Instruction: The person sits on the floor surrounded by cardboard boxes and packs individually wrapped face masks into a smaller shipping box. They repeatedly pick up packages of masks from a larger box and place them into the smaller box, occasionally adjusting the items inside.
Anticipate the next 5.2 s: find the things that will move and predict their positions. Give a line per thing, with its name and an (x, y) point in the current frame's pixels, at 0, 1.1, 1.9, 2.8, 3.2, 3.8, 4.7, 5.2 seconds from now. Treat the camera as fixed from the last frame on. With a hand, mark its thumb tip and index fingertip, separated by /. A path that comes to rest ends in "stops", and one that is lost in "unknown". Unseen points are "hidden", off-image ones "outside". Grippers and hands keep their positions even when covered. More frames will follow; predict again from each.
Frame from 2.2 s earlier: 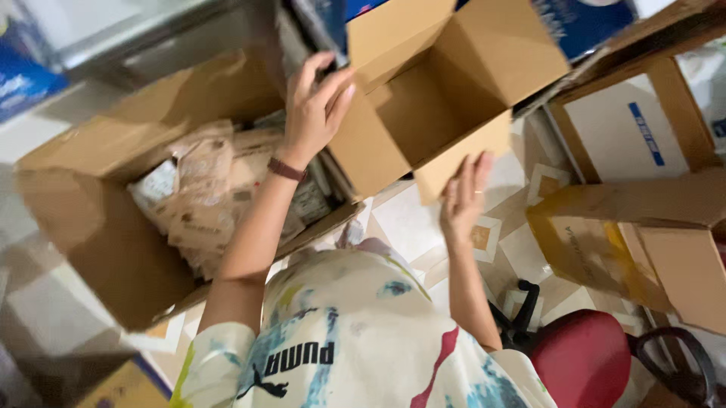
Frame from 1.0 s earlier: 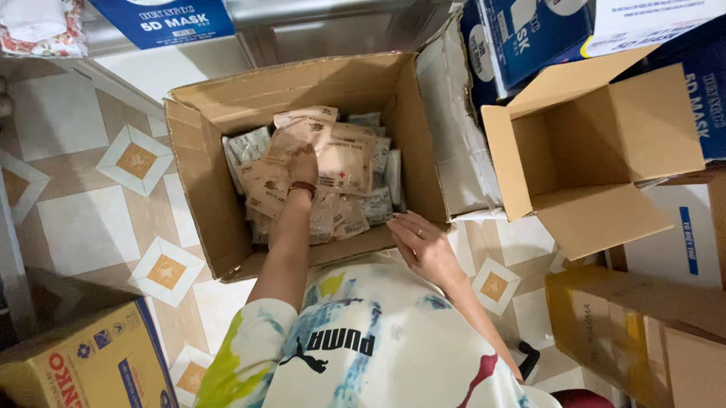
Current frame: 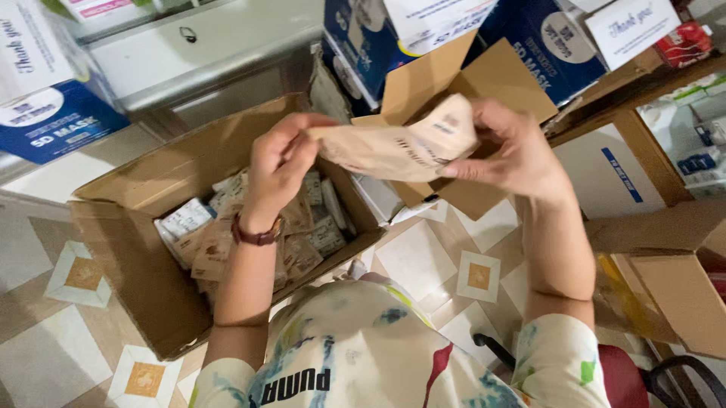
beige mask packet: (397, 145) (418, 135) (413, 153) (428, 147) (428, 147) (428, 147) (428, 147) hidden
beige mask packet: (293, 210) (293, 210) (293, 210) (274, 202) (271, 192) (280, 129) (475, 97) (430, 134)
left hand: (313, 141)/(327, 126) (389, 196)/(388, 184) (386, 188)/(388, 175) (264, 213)/(243, 208) (266, 205)/(256, 200) (287, 182)/(281, 153) (440, 245)/(447, 201) (442, 241)/(447, 202)
right hand: (445, 169)/(448, 110) (437, 147)/(434, 135) (437, 164)/(446, 152) (387, 235)/(378, 234) (347, 246)/(341, 239) (365, 232)/(374, 187) (518, 94)/(522, 75) (458, 122)/(465, 115)

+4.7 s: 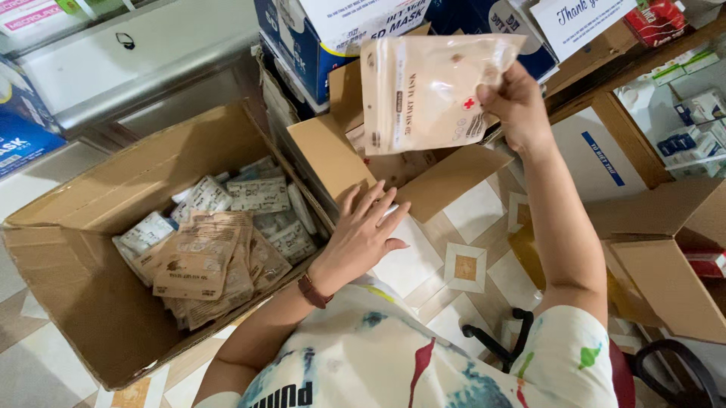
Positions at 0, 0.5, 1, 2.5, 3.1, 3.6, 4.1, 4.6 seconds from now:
beige mask packet: (433, 93) (398, 130) (391, 142) (399, 132) stops
beige mask packet: (197, 257) (197, 257) (197, 257) (222, 243) (223, 198) (270, 169) (366, 95) (483, 65)
left hand: (403, 248)/(406, 204) (405, 244)/(407, 205) (400, 243)/(401, 207) (251, 240)/(237, 216) (209, 205)/(204, 178) (233, 196)/(225, 161) (327, 150)/(310, 110) (410, 209)/(412, 172)
right hand: (474, 89)/(477, 69) (424, 118)/(431, 110) (406, 128)/(413, 112) (376, 177)/(372, 168) (375, 186)/(374, 174) (382, 197)/(378, 187) (433, 193)/(421, 159) (530, 86)/(522, 87)

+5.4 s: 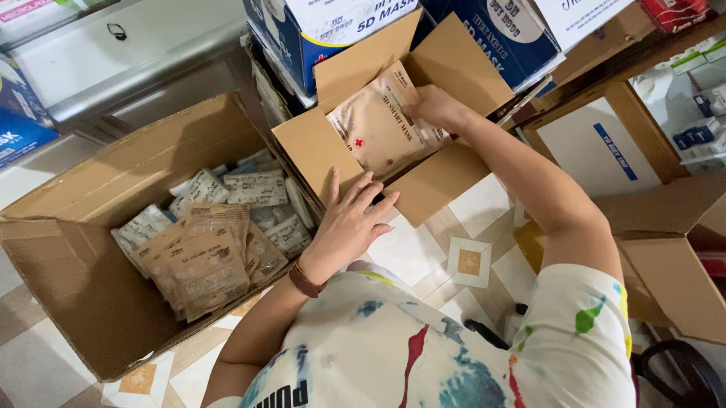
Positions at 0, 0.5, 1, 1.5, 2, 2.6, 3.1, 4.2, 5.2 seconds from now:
beige mask packet: (383, 122) (377, 132) (366, 118) (357, 124) stops
beige mask packet: (210, 269) (210, 269) (210, 269) (210, 269) (225, 242) (177, 204) (136, 184) (281, 164) (282, 145)
left hand: (389, 230)/(395, 195) (388, 228)/(393, 194) (360, 209)/(361, 188) (217, 207)/(213, 201) (228, 238)/(224, 235) (210, 188)/(208, 183) (201, 157)/(201, 150) (271, 143)/(281, 127) (210, 140)/(226, 129)
right hand: (404, 111)/(404, 109) (399, 151)/(390, 133) (375, 158)/(346, 127) (346, 177)/(338, 168) (357, 178)/(349, 170) (352, 182)/(346, 174) (340, 179)/(336, 161) (377, 192)/(373, 179) (360, 186)/(358, 188)

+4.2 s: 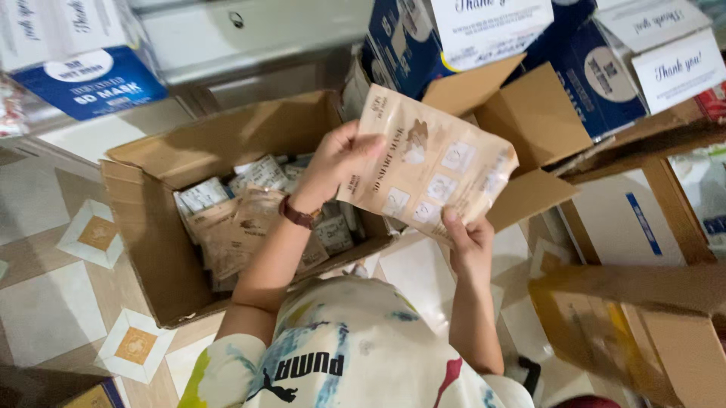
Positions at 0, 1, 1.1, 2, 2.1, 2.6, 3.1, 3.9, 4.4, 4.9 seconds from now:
beige mask packet: (429, 164) (414, 149) (393, 159) (392, 163) (394, 163) (397, 160) (395, 168) (386, 153) (511, 114) (467, 134)
left hand: (378, 146)/(386, 134) (320, 130)/(335, 124) (330, 133)/(345, 127) (349, 140)/(361, 132) (351, 139)/(363, 133) (355, 140)/(365, 135) (359, 142)/(370, 137) (324, 140)/(358, 126) (405, 184)/(419, 151) (432, 253)/(442, 213)
right hand: (452, 214)/(447, 201) (445, 203)/(439, 206) (440, 206)/(434, 205) (433, 211)/(432, 211) (433, 211)/(432, 210) (430, 209)/(431, 206) (431, 215)/(436, 209) (445, 228)/(477, 182) (532, 159)/(541, 143) (494, 132)/(493, 117)

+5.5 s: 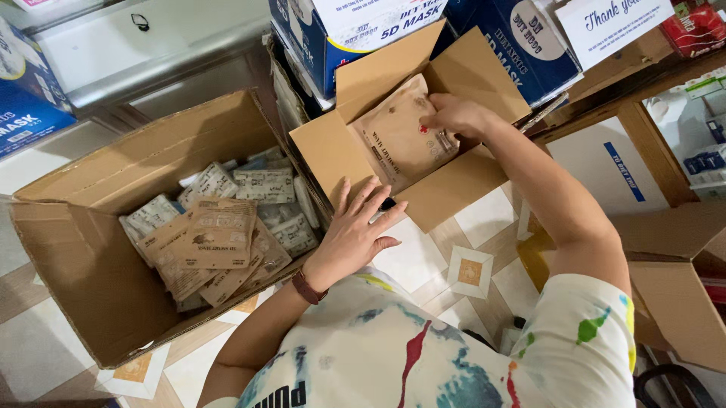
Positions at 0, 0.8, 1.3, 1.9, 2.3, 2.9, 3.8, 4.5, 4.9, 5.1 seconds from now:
beige mask packet: (405, 134) (396, 128) (427, 142) (427, 142) (427, 142) (427, 142) (427, 142) (427, 142) (427, 142) hidden
beige mask packet: (219, 232) (219, 232) (219, 232) (249, 222) (245, 179) (339, 193) (371, 175) (466, 119) (403, 134) (407, 134)
left hand: (398, 244)/(404, 204) (393, 244)/(401, 210) (225, 196)/(215, 178) (236, 225)/(230, 224) (249, 193)/(240, 187) (303, 223)/(301, 226) (332, 186)/(335, 148) (396, 212)/(401, 184) (403, 234)/(409, 203) (399, 233)/(406, 206)
right hand: (421, 122)/(425, 106) (405, 155)/(390, 133) (384, 157)/(387, 139) (347, 219)/(341, 207) (319, 222)/(316, 200) (392, 188)/(377, 168) (426, 215)/(425, 200) (500, 151)/(498, 127) (449, 155)/(437, 133) (440, 155)/(426, 133)

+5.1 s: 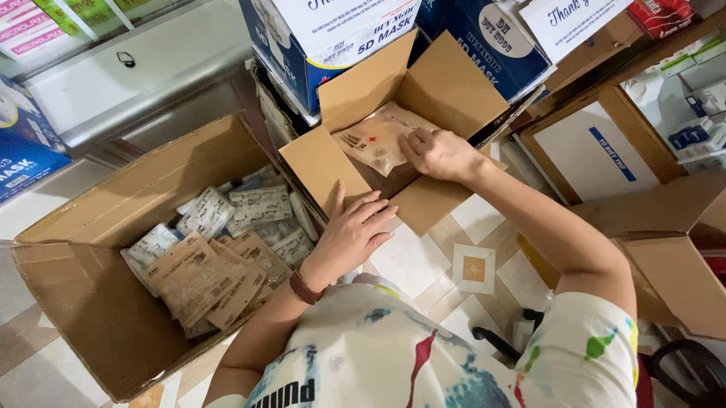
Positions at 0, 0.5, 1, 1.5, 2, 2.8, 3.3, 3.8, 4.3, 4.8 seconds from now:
beige mask packet: (383, 138) (376, 147) (377, 132) (329, 155) (329, 155) (329, 155) (329, 155) hidden hidden hidden
beige mask packet: (192, 278) (192, 278) (192, 278) (192, 278) (205, 268) (235, 212) (252, 193) (302, 197) stops
left hand: (390, 237)/(393, 209) (387, 236)/(391, 209) (385, 234)/(391, 212) (214, 229)/(204, 225) (216, 272)/(166, 272) (208, 224)/(186, 187) (225, 200)/(215, 156) (273, 196)/(273, 142) (273, 192)/(281, 146) (269, 187)/(277, 141)
right hand: (420, 154)/(405, 135) (400, 176)/(397, 154) (410, 168)/(401, 167) (309, 241)/(299, 237) (298, 236)/(294, 233) (299, 222)/(291, 210) (299, 224)/(294, 199) (339, 242)/(345, 210) (339, 241)/(343, 220) (340, 236)/(339, 212)

